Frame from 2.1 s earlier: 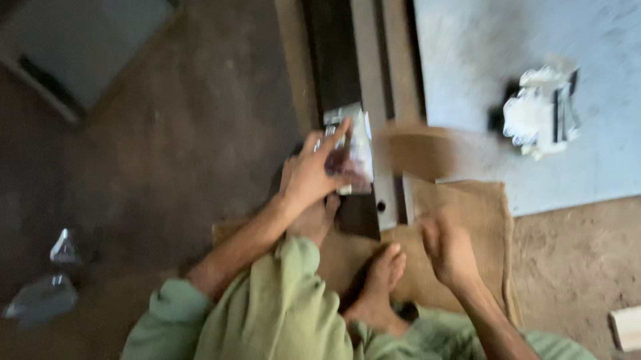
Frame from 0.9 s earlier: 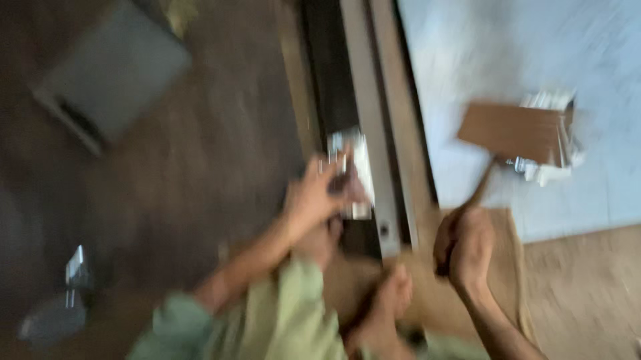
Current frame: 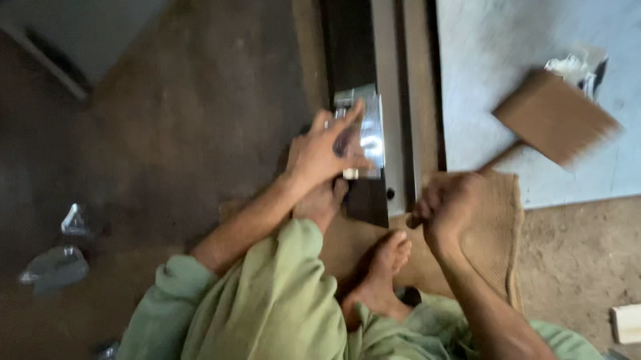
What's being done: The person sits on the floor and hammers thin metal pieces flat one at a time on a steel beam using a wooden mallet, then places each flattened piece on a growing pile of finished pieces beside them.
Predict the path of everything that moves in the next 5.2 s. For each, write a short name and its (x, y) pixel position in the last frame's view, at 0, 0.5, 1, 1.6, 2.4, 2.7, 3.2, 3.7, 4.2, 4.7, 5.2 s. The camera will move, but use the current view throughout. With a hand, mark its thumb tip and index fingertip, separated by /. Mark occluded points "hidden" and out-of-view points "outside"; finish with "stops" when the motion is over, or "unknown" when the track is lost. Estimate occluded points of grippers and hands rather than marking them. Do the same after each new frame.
wooden mallet: (549, 124) (493, 157) (468, 147) (587, 118) (525, 128) (533, 163) (482, 105) (534, 125) (445, 161) (639, 28) (585, 159)
left hand: (373, 162)/(362, 94) (369, 170)/(357, 99) (374, 169)/(361, 99) (373, 169)/(364, 97) (374, 162)/(367, 89) (375, 161)/(366, 89) (385, 140)/(379, 80) (385, 136)/(375, 75) (365, 142)/(362, 91) (373, 133)/(359, 68) (383, 122)/(373, 65)
right hand: (468, 181)/(445, 216) (470, 228)/(455, 242) (449, 224)/(446, 226) (488, 210)/(460, 210) (457, 198)/(449, 208) (452, 217)/(441, 240) (452, 199)/(440, 206) (468, 195)/(452, 203) (455, 222)/(468, 230) (518, 172)/(490, 182) (458, 203)/(443, 219)

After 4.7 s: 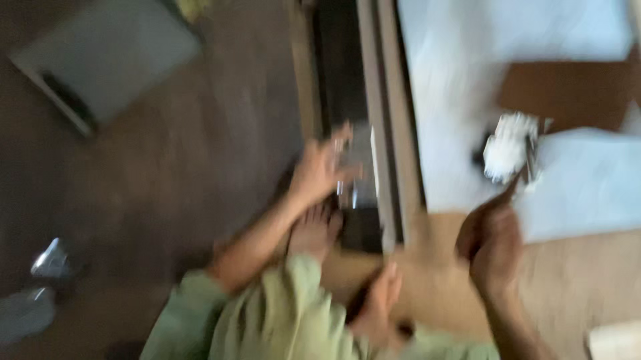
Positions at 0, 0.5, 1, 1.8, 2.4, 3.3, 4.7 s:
wooden mallet: (561, 102) (538, 197) (455, 174) (444, 243) stops
stack of thin shiny metal plates: (355, 166) (352, 168) (347, 165) (382, 212) (368, 212) (367, 208) (370, 223)
left hand: (369, 174)/(357, 121) (377, 165)/(368, 119) (350, 162)/(325, 121) (395, 206)/(405, 190) (374, 195)/(384, 182) (359, 183)/(367, 175) (383, 208)/(389, 195)
right hand: (492, 206)/(469, 216) (444, 237)/(431, 252) (450, 251)/(442, 269) (391, 225)/(399, 190) (412, 223)/(389, 195) (396, 222)/(394, 196) (384, 227)/(390, 199)

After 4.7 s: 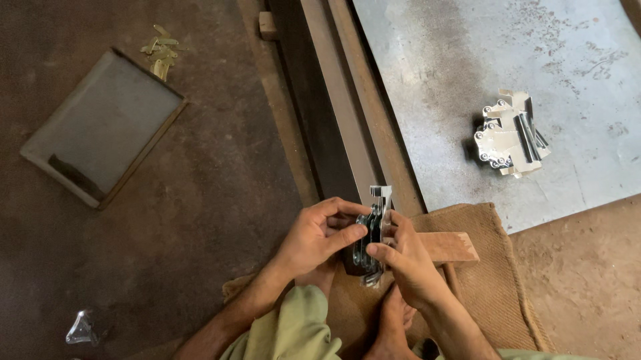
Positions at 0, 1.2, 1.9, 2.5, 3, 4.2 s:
wooden mallet: (446, 249) (446, 249) (446, 249) (483, 231) (502, 232) (502, 232)
stack of thin shiny metal plates: (375, 236) (357, 206) (507, 129) stops
long steel beam: (330, 120) (330, 120) (330, 120) (330, 120) (330, 120) (352, 114)
left hand: (363, 230)/(368, 214) (342, 219)/(338, 206) unknown
right hand: (371, 249)/(380, 213) (394, 229)/(414, 212) (551, 171)/(543, 169) (482, 255)/(489, 247) (412, 253)/(379, 268) (408, 243)/(406, 244)

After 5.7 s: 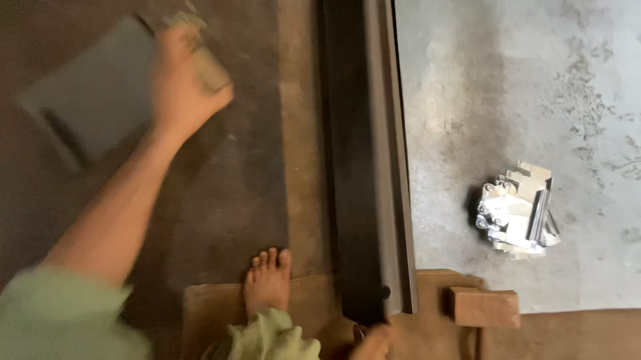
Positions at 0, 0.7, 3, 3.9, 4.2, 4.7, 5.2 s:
wooden mallet: (484, 310) (484, 310) (484, 310) (484, 310) (484, 310) (462, 327) (417, 183)
long steel beam: (366, 160) (359, 136) stops
small wooden block: (208, 68) outside hidden hidden hidden hidden hidden
notched shiny metal plate: hidden hidden hidden (490, 197) (488, 209) (397, 213) (389, 219)
left hand: (242, 80)/(197, 13) outside (221, 302)/(210, 283) (444, 222)/(459, 197) (473, 206)/(493, 177) (379, 227)/(399, 203) (372, 231)/(385, 211)
right hand: (364, 302)/(379, 294) (283, 315)/(270, 289) unknown

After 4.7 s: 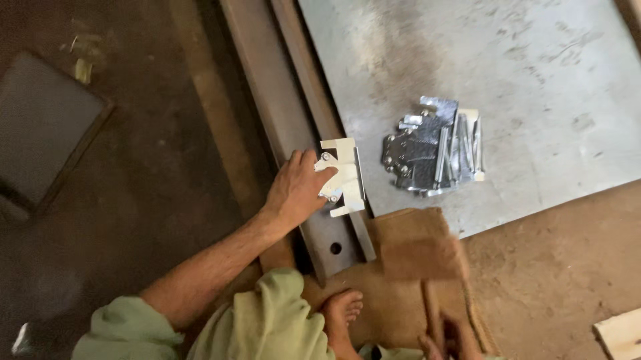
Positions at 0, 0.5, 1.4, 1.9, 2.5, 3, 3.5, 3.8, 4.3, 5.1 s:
wooden mallet: (425, 265) (345, 142) (382, 159) (396, 192) (367, 173) (361, 152) (361, 170) (377, 184) (369, 164) (378, 181)
notched shiny metal plate: (340, 177) (338, 185) (323, 178) stops
left hand: (326, 196)/(336, 167) (324, 201)/(330, 178) (305, 196)/(323, 175) (304, 186)/(323, 174) (309, 201)/(325, 176) stops
right hand: (421, 326)/(440, 293) (368, 211)/(372, 184) (383, 218)/(379, 234) (394, 247)/(388, 266) (385, 240)/(381, 259) (377, 221)/(373, 241) (382, 237)/(381, 259) (391, 257)/(384, 273) (385, 237)/(379, 256) (386, 256)/(381, 272)

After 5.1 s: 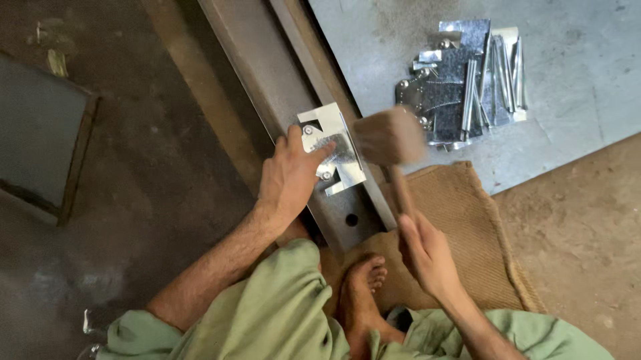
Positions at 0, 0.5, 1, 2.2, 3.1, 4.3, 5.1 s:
wooden mallet: (390, 144) (387, 142) (373, 123) (436, 214) (359, 86) (406, 151) (379, 105)
notched shiny metal plate: (332, 149) (332, 149) (332, 150) (189, 188) stops
notched shiny metal plate: hidden hidden hidden (438, 101) (350, 144) (335, 141) (334, 141)
left hand: (313, 174)/(331, 146) (314, 176)/(331, 147) (315, 179)/(324, 145) (410, 103)/(438, 53) (337, 172)/(345, 140) (321, 165)/(336, 137) (318, 167)/(334, 139)
right hand: (406, 223)/(403, 240) (407, 221)/(405, 241) (401, 196)/(398, 211) (419, 248)/(425, 240) (377, 165)/(379, 185) (418, 221)/(416, 240) (401, 187)/(397, 205)

